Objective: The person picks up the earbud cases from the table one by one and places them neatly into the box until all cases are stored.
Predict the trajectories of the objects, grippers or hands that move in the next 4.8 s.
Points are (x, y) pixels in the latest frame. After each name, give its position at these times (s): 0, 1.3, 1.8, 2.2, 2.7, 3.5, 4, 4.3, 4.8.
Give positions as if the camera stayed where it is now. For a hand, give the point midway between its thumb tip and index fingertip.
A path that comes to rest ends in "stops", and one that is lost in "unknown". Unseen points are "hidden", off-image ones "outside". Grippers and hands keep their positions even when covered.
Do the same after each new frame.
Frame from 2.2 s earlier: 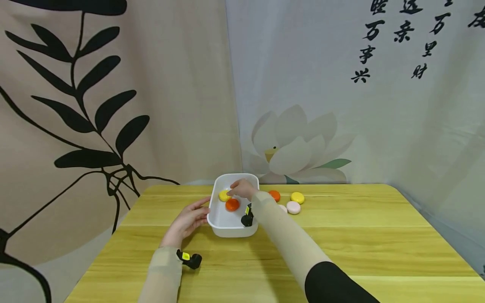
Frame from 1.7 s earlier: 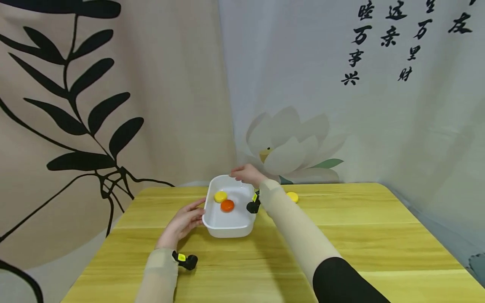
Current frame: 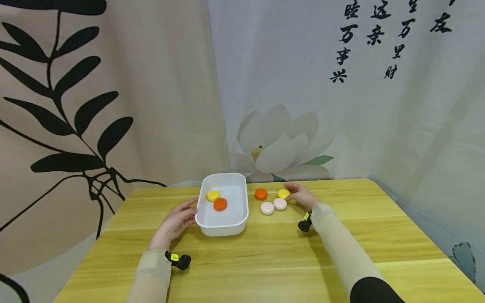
round yellow earbud case: (283, 194) (283, 194) (284, 191) (285, 187) (287, 183) (288, 179) (289, 178) (290, 178) (291, 174)
right hand: (281, 191) (276, 193) (277, 190) (277, 187) (279, 183) (281, 179) (281, 178) (282, 176) (283, 173)

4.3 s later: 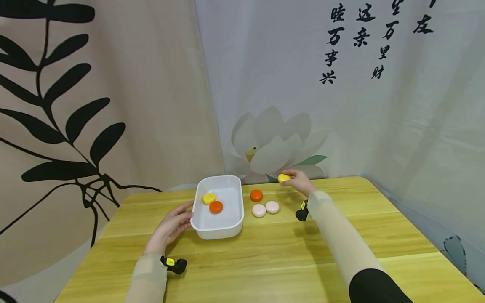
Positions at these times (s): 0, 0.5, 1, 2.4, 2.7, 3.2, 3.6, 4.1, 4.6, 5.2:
round yellow earbud case: (284, 178) (286, 175) (282, 171) (269, 165) (266, 165) (260, 164) (254, 164) (247, 166) (242, 165) (236, 167)
right hand: (277, 177) (278, 174) (275, 171) (263, 166) (259, 165) (253, 164) (248, 165) (241, 167) (236, 166) (229, 167)

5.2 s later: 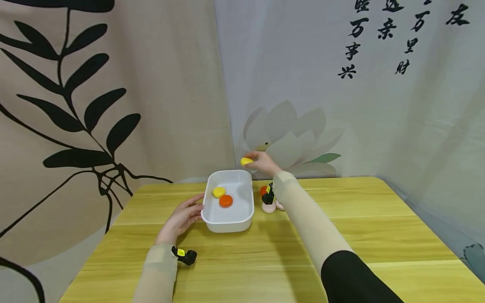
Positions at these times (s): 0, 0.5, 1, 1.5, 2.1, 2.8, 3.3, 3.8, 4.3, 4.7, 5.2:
round yellow earbud case: (246, 162) (243, 162) (239, 163) (235, 167) (232, 171) (230, 174) (230, 175) (234, 186) stops
right hand: (240, 162) (236, 162) (233, 163) (229, 168) (226, 171) (223, 175) (223, 177) (224, 179) (226, 170) (245, 165) (274, 174)

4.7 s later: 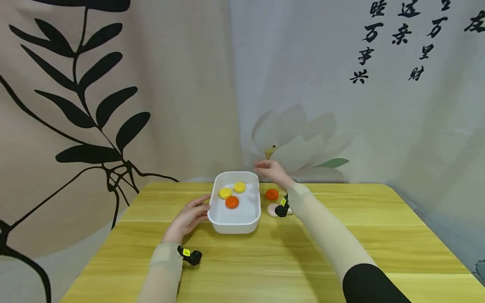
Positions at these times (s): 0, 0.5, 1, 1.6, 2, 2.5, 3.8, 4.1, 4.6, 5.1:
round pale pink earbud case: (289, 210) (289, 210) (289, 210) (288, 207) (288, 207) (288, 206) (289, 205) (288, 205) (289, 203) (290, 198)
right hand: (251, 168) (280, 177) (283, 192) (282, 201) (280, 203) (280, 205) (281, 204) (280, 204) (282, 201) (283, 197)

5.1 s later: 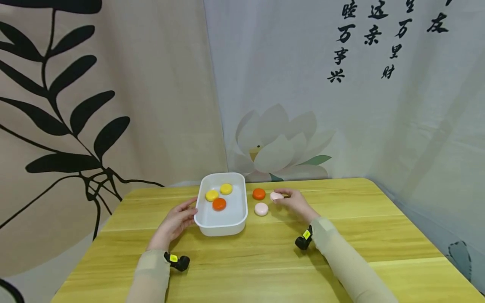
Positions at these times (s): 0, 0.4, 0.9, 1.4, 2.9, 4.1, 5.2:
round pale pink earbud case: (277, 196) (278, 191) (278, 184) (277, 180) (277, 166) (266, 167) (254, 168)
right hand: (270, 196) (271, 190) (271, 183) (270, 179) (270, 166) (259, 167) (248, 168)

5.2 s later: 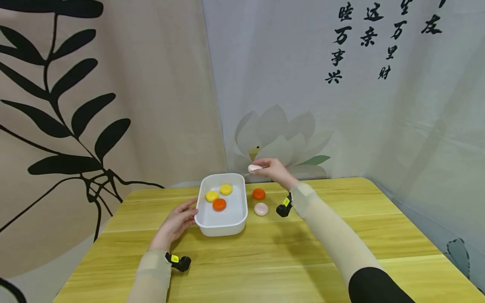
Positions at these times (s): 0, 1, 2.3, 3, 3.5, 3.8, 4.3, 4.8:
round pale pink earbud case: (254, 168) (244, 168) (232, 170) (229, 172) (228, 174) (227, 175) (224, 178) (223, 180)
right hand: (248, 168) (237, 168) (226, 170) (222, 172) (221, 175) (220, 175) (217, 178) (217, 181)

